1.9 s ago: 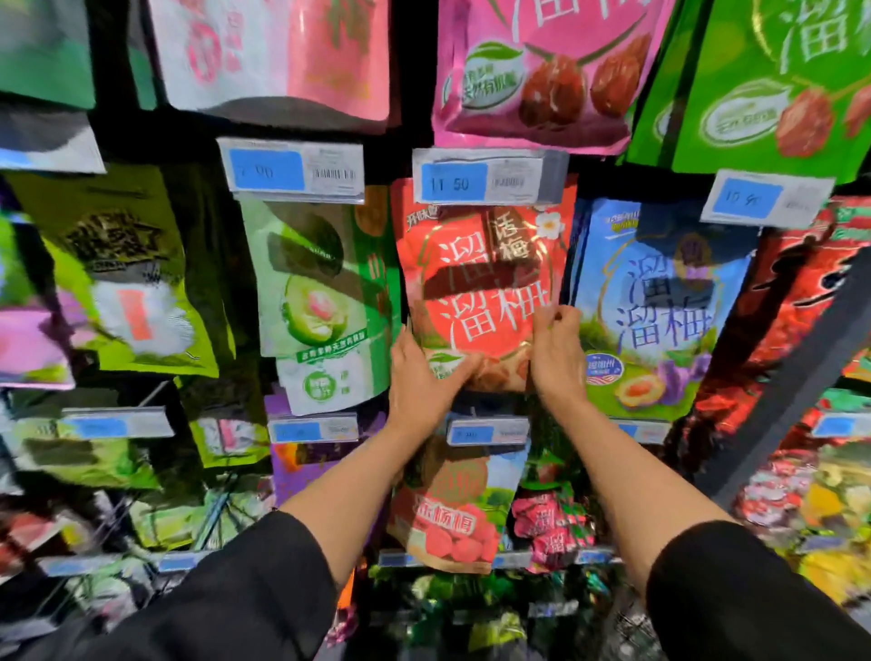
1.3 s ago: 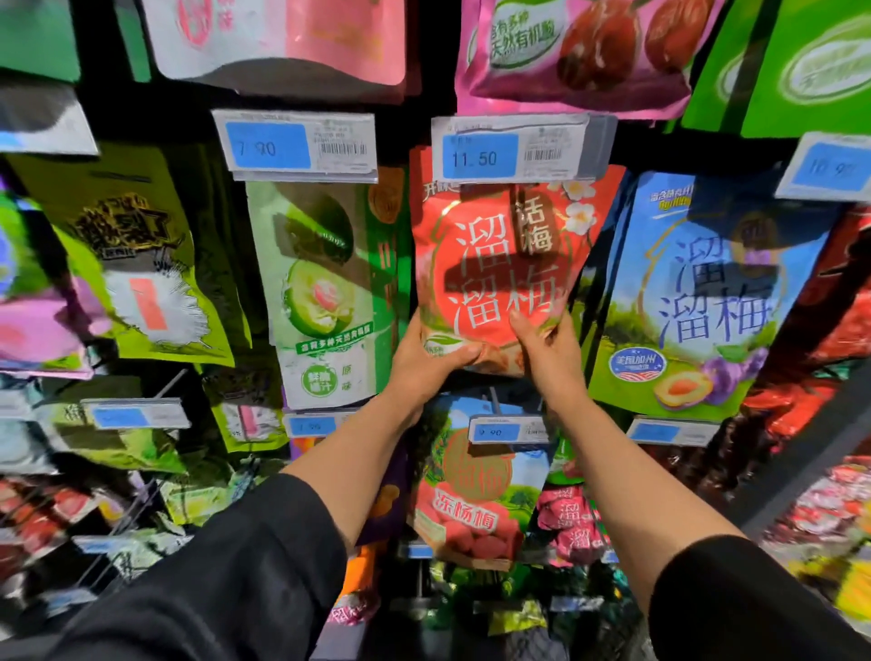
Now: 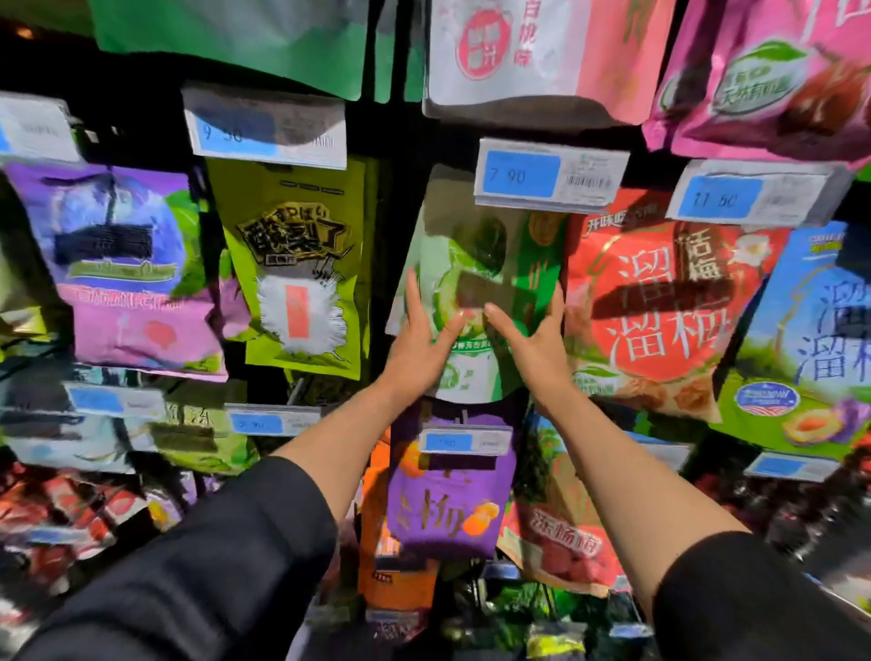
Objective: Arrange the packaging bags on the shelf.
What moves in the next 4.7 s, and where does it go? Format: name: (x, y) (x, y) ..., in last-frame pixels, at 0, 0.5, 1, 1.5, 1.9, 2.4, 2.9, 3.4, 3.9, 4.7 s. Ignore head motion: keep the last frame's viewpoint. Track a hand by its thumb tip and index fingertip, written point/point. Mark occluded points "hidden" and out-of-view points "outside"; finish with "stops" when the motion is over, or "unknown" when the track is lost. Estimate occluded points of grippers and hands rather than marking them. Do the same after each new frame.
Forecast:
green and white plum bag: (483, 286) (480, 284) (487, 293) (493, 290) (490, 282) (477, 286) (457, 280) (474, 275) (484, 275) (484, 284)
left hand: (479, 317)/(409, 265) (474, 318)/(401, 272) (485, 334)/(438, 294) (398, 335)/(363, 310) (421, 255)/(410, 206) (448, 265)/(450, 245) (295, 307)/(284, 277) (489, 341)/(455, 263) (492, 293)/(413, 236) (495, 325)/(409, 263)
right hand: (478, 306)/(550, 279) (471, 310)/(533, 282) (476, 324)/(520, 306) (439, 322)/(472, 278) (422, 305)/(428, 247) (487, 288)/(514, 242) (384, 278)/(430, 239) (540, 259)/(545, 249) (529, 246)/(546, 241) (526, 302)/(570, 260)

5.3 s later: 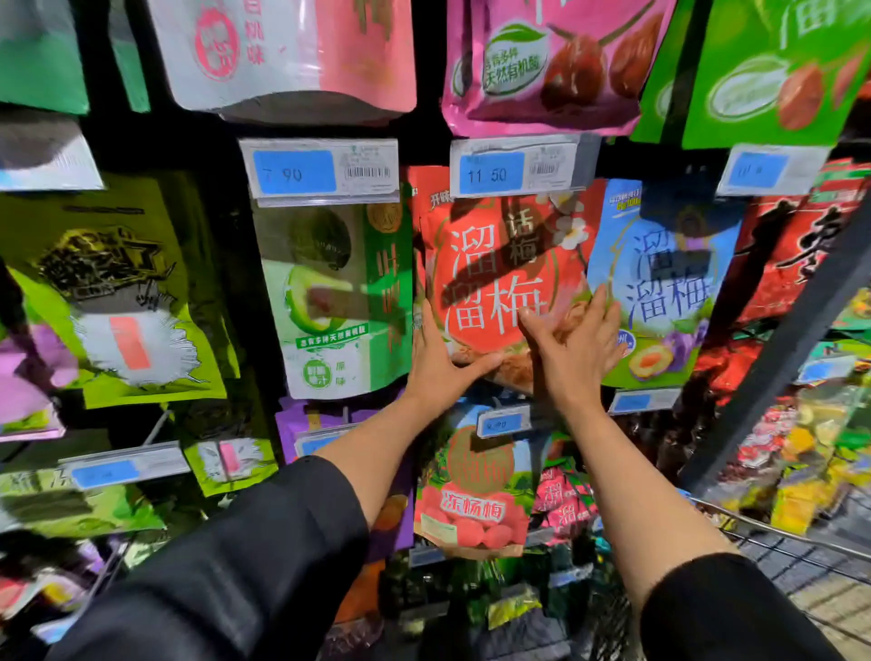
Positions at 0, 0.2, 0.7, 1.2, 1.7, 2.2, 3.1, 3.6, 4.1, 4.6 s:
red plum snack bag: (501, 279) (493, 273) (495, 269) (490, 305) stops
olive-yellow sour candy bag: (109, 289) (109, 289) (109, 289) (109, 289) (109, 289) (133, 278) (121, 299) stops
purple and pink plum jelly bag: (20, 354) (20, 354) (20, 354) (20, 354) (20, 354) (20, 354) outside outside outside outside
left hand: (509, 350)/(430, 296) (498, 358)/(413, 299) (478, 354)/(408, 301) (396, 363)/(343, 310) (234, 358)/(192, 315) (127, 328)/(36, 280) outside outside outside outside
right hand: (523, 312)/(604, 286) (488, 334)/(503, 311) (521, 304)/(574, 284) (446, 307)/(504, 275) (258, 329)/(304, 281) (158, 294)/(189, 300) outside/(25, 281) outside outside outside

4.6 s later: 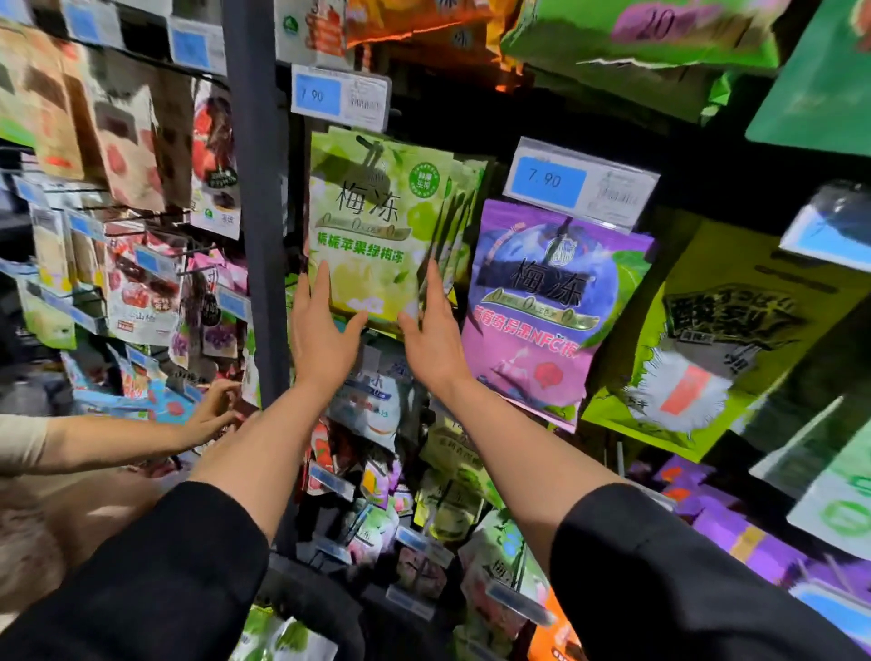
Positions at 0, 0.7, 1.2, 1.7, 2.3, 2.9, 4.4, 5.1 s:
light green plum jelly bag: (373, 229) (350, 247) stops
purple plum snack bag: (749, 545) (749, 545) outside (816, 651) (793, 634) (793, 634) (793, 634) hidden
left hand: (362, 308)/(318, 260) (696, 648)/(694, 630) outside/(699, 559) outside/(691, 553) outside outside/(854, 645) outside unknown
right hand: (405, 313)/(434, 260) (782, 636)/(755, 603) outside/(851, 650) (806, 649)/(835, 626) outside outside outside unknown

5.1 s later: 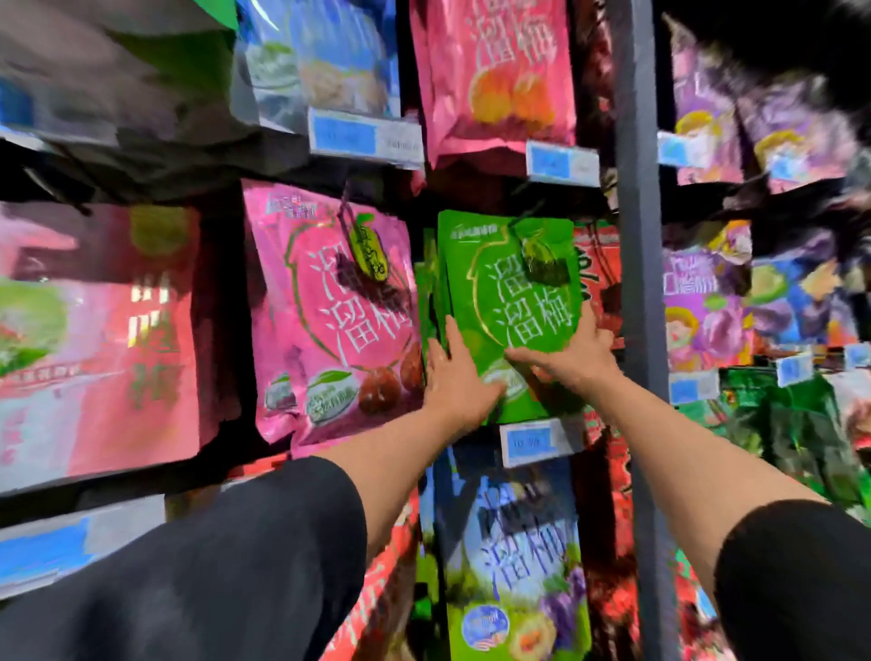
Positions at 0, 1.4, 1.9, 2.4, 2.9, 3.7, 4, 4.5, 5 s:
magenta plum snack bag: (340, 313) (354, 305) (365, 299) (382, 306) (382, 306) (382, 306) (382, 306) hidden hidden
pink and white plum bag: (88, 341) (88, 341) (88, 341) (140, 326) (170, 326) (191, 328) stops
dark green plum bag: hidden outside outside outside outside outside outside (17, 308) (121, 301)
left hand: (505, 384)/(445, 317) (338, 394)/(255, 306) (329, 398)/(254, 313) (22, 419)/outside (88, 458)/outside outside outside outside outside
right hand: (506, 355)/(584, 304) (312, 360)/(416, 273) (311, 368)/(412, 288) (52, 384)/(198, 274) (30, 429)/(170, 298) outside outside outside outside

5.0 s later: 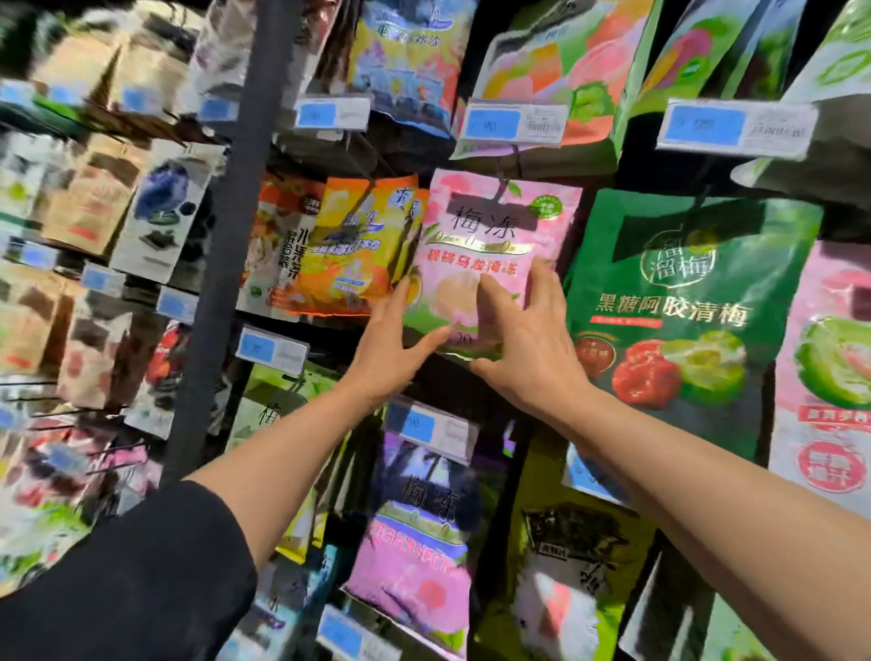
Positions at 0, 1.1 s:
left hand: (453, 325)/(406, 269) (344, 284)/(312, 256)
right hand: (473, 356)/(483, 268) (350, 278)/(375, 226)

